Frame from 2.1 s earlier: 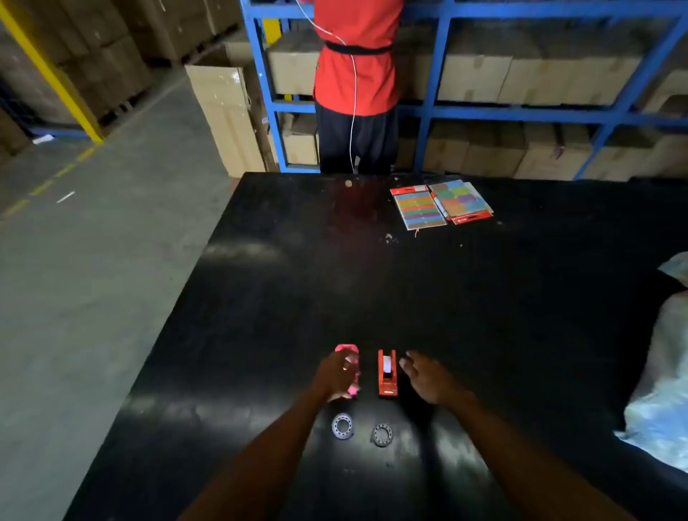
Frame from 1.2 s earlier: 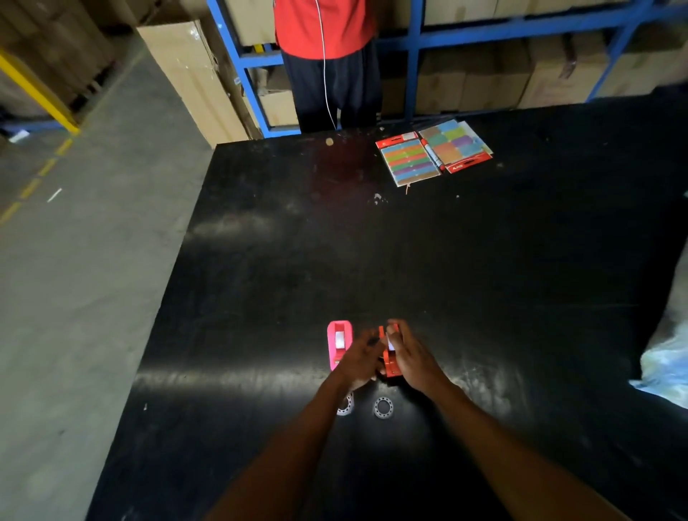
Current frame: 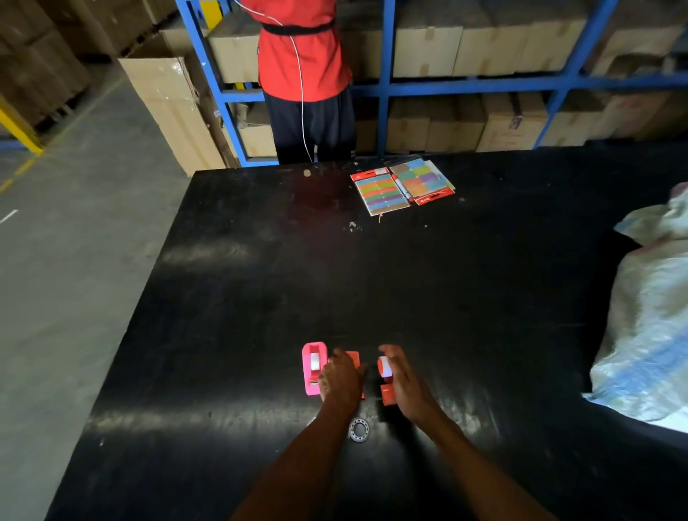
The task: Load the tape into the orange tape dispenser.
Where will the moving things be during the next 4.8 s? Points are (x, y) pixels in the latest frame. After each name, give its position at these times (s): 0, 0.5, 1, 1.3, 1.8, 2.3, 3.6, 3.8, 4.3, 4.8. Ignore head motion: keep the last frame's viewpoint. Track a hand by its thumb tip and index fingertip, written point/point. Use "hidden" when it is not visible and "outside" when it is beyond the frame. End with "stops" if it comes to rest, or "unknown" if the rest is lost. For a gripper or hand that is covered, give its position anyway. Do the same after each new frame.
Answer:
orange tape dispenser body: (387, 382) (388, 384) (425, 383) (420, 399) (394, 421) (387, 426) (379, 393) (381, 386) (399, 380) (396, 378)
orange dispenser side cover: (355, 364) (351, 372) (351, 372) (351, 372) (351, 372) (351, 372) (351, 372) (353, 368) (359, 361) (425, 366)
clear tape roll: (358, 430) (358, 430) (399, 423) (396, 423) (362, 422) (368, 408) (375, 373) (378, 368) (396, 364) (394, 364)
empty white tape core: (385, 366) (383, 370) hidden hidden hidden hidden hidden (396, 424) stops
left hand: (365, 361)/(336, 354) (386, 366)/(385, 365) (410, 437)/(397, 408) (408, 430)/(390, 399) (368, 432)/(360, 404) (380, 426)/(375, 394) (382, 369)/(373, 373) (373, 348)/(377, 363) (365, 377)/(349, 356) (373, 386)/(368, 374)
right hand: (391, 361)/(378, 351) (391, 358)/(380, 350) (430, 358)/(420, 350) (424, 371)/(413, 365) (396, 393)/(390, 380) (383, 400)/(377, 381) (381, 368)/(370, 353) (384, 361)/(370, 348) (406, 357)/(393, 343) (403, 358)/(394, 345)

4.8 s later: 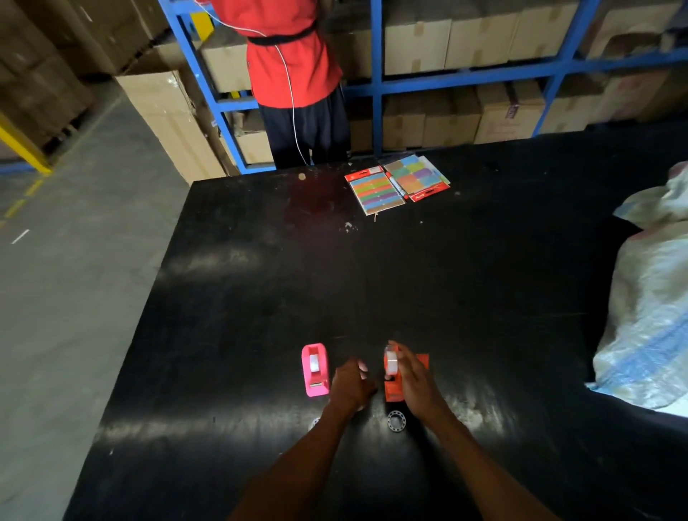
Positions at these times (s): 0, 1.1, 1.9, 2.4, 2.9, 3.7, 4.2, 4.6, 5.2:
orange tape dispenser body: (393, 376) (455, 384) (402, 363) (383, 363) (379, 356) (356, 362) (343, 358) stops
orange dispenser side cover: (421, 363) (434, 374) (384, 359) (366, 355) (357, 359) (342, 367) (330, 364) stops
clear tape roll: (391, 362) (454, 369) (401, 349) (380, 350) (376, 340) (352, 345) (341, 340) stops
left hand: (372, 385)/(367, 374) (425, 369)/(421, 373) (390, 339)/(392, 352) (369, 349)/(369, 343) (365, 359)/(360, 328) (352, 370)/(347, 338) (340, 374)/(334, 336) (339, 370)/(338, 338) (339, 368)/(339, 334)
right hand: (399, 356)/(390, 344) (467, 364)/(452, 356) (407, 342)/(397, 334) (387, 343)/(379, 332) (385, 334)/(373, 323) (360, 336)/(348, 329) (347, 330)/(335, 326) (348, 332)/(334, 332) (349, 324)/(335, 328)

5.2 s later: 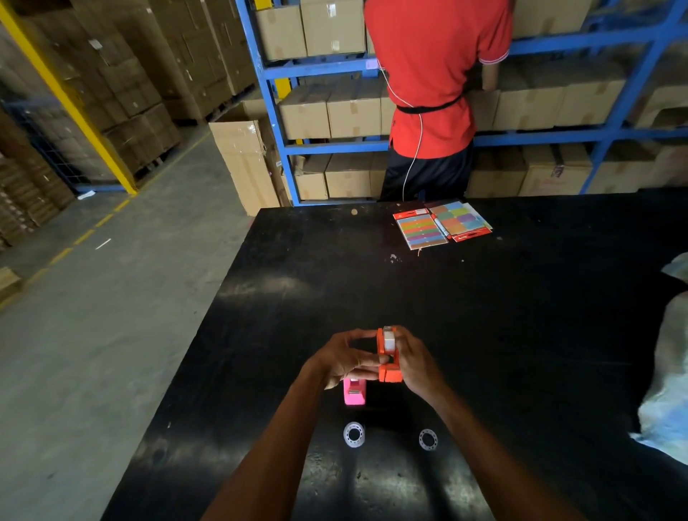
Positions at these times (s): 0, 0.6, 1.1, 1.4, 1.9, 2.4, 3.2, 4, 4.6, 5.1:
orange tape dispenser body: (389, 357) (389, 354) (381, 352) (380, 353) (378, 359) (380, 361) (361, 343) (387, 358) (412, 376) (410, 386)
orange dispenser side cover: (381, 356) (381, 352) (372, 351) (370, 350) (369, 356) (372, 359) (353, 340) (379, 356) (404, 376) (402, 385)
clear tape roll: (389, 341) (388, 340) (380, 338) (380, 338) (380, 343) (384, 346) (362, 332) (386, 344) (413, 366) (410, 375)
left hand: (385, 365)/(386, 339) (390, 364)/(384, 333) (368, 335)/(392, 341) (370, 332)/(390, 342) (369, 337)/(386, 352) (373, 341)/(391, 356) (348, 332)/(367, 340) (377, 345)/(398, 358) (404, 381)/(416, 374) (418, 391)/(423, 383)
right hand: (395, 331)/(382, 334) (395, 328)/(381, 329) (391, 330)/(382, 321) (389, 323)/(382, 320) (386, 321)/(385, 323) (386, 331)/(385, 332) (366, 374)/(367, 375) (399, 364)/(399, 363) (426, 390)/(424, 382) (415, 390)/(415, 387)

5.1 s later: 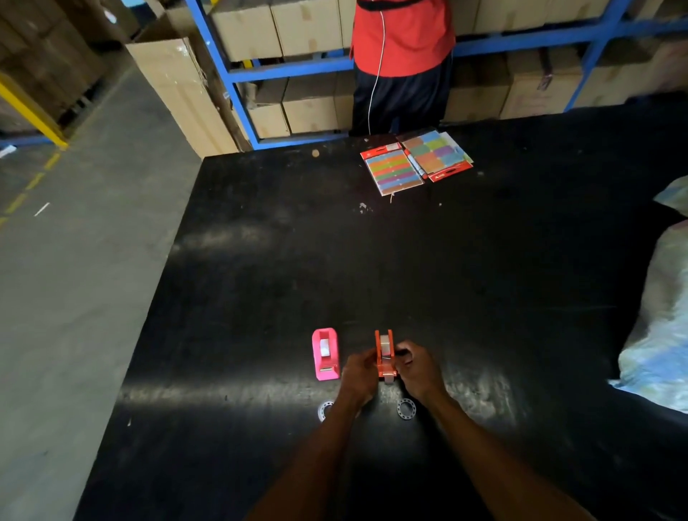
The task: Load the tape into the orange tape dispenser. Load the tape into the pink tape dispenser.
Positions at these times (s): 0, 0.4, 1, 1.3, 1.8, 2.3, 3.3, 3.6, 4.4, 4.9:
empty white tape core: (325, 347) (325, 347) (325, 347) (325, 347) (323, 347) (327, 347) (327, 364) (359, 410) hidden hidden
small clear plastic spindle: hidden hidden hidden hidden hidden hidden (315, 364) (306, 367) (298, 381) (293, 384)
left hand: (392, 364)/(398, 355) (387, 367)/(395, 358) (334, 362)/(343, 351) (312, 373)/(315, 352) (320, 384)/(297, 331) (330, 377)/(314, 331) (315, 368)/(318, 364) (308, 370)/(310, 367) (299, 385)/(302, 384) (296, 387)/(296, 388)
right hand: (391, 360)/(390, 357) (394, 361)/(393, 361) (394, 357)/(391, 361) (373, 353)/(366, 358) (323, 355)/(323, 339) (322, 358)/(322, 337) (321, 374)/(323, 369) (356, 415)/(359, 400) (320, 408)/(342, 395) (326, 399)/(327, 405)

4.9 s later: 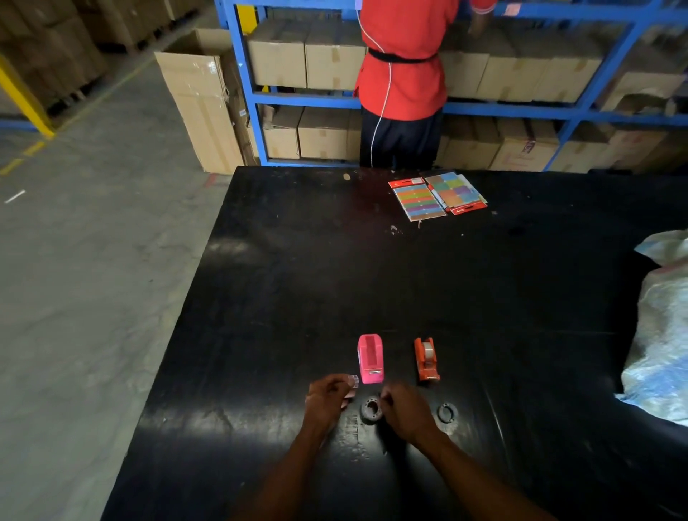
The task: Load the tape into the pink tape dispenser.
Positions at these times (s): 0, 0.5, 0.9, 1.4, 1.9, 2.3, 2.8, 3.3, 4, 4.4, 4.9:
clear tape roll: (372, 409) (368, 398) (367, 390) (373, 378) (371, 378) (368, 382) (369, 379) (367, 380) (376, 355) stops
small clear plastic spindle: (354, 381) (356, 386) (358, 386) (368, 379) (369, 380) (367, 383) (367, 381) (366, 381) hidden hidden hidden
left hand: (356, 385)/(357, 385) (354, 393)/(360, 390) (359, 389)/(364, 387) (366, 381)/(370, 379) (365, 383)/(369, 379) (361, 386)/(364, 383) (363, 383)/(366, 380) (360, 385)/(366, 384) (366, 368)/(355, 351) (372, 360)/(357, 336) (364, 367)/(363, 339)
right hand: (379, 399)/(380, 405) (368, 388)/(365, 389) (364, 388)/(367, 384) (369, 388)/(373, 364) (371, 393)/(372, 369) (366, 397)/(368, 364) (368, 394)/(372, 371) (365, 395)/(368, 371) (377, 365)/(375, 344) (376, 357)/(374, 339) (372, 358)/(373, 340)

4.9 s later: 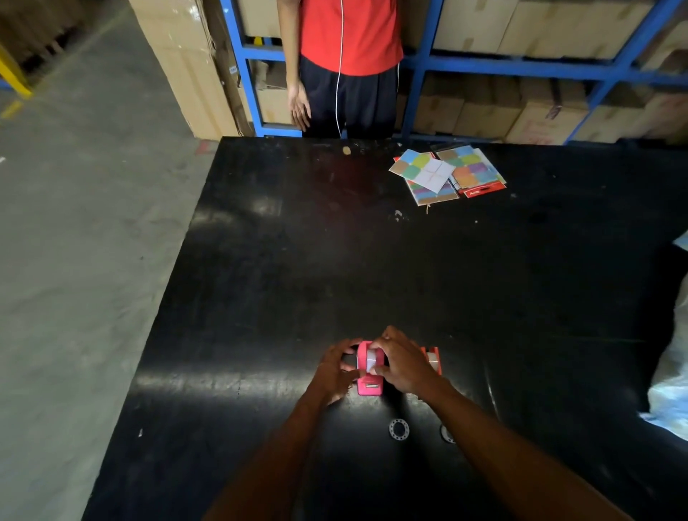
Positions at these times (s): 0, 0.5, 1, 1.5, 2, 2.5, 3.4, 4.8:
empty white tape core: (448, 433) (448, 433) (448, 433) (448, 433) (448, 433) (448, 433) (448, 433) (333, 365)
empty white tape core: (399, 430) (399, 430) (399, 430) (399, 430) (399, 430) (399, 430) (399, 430) (316, 366)
left hand: (360, 378)/(360, 346) (365, 377)/(361, 345) (364, 377)/(361, 346) (364, 377)/(363, 345) (361, 376)/(362, 344) (360, 378)/(360, 345) (345, 391)/(348, 377) (318, 367)/(318, 353)
right hand: (368, 370)/(370, 348) (371, 351)/(368, 351) (374, 357)/(371, 359) (370, 393)/(370, 397) (372, 396)/(369, 399) (371, 395)/(370, 397) (407, 464)/(410, 464) (340, 384)/(339, 374)

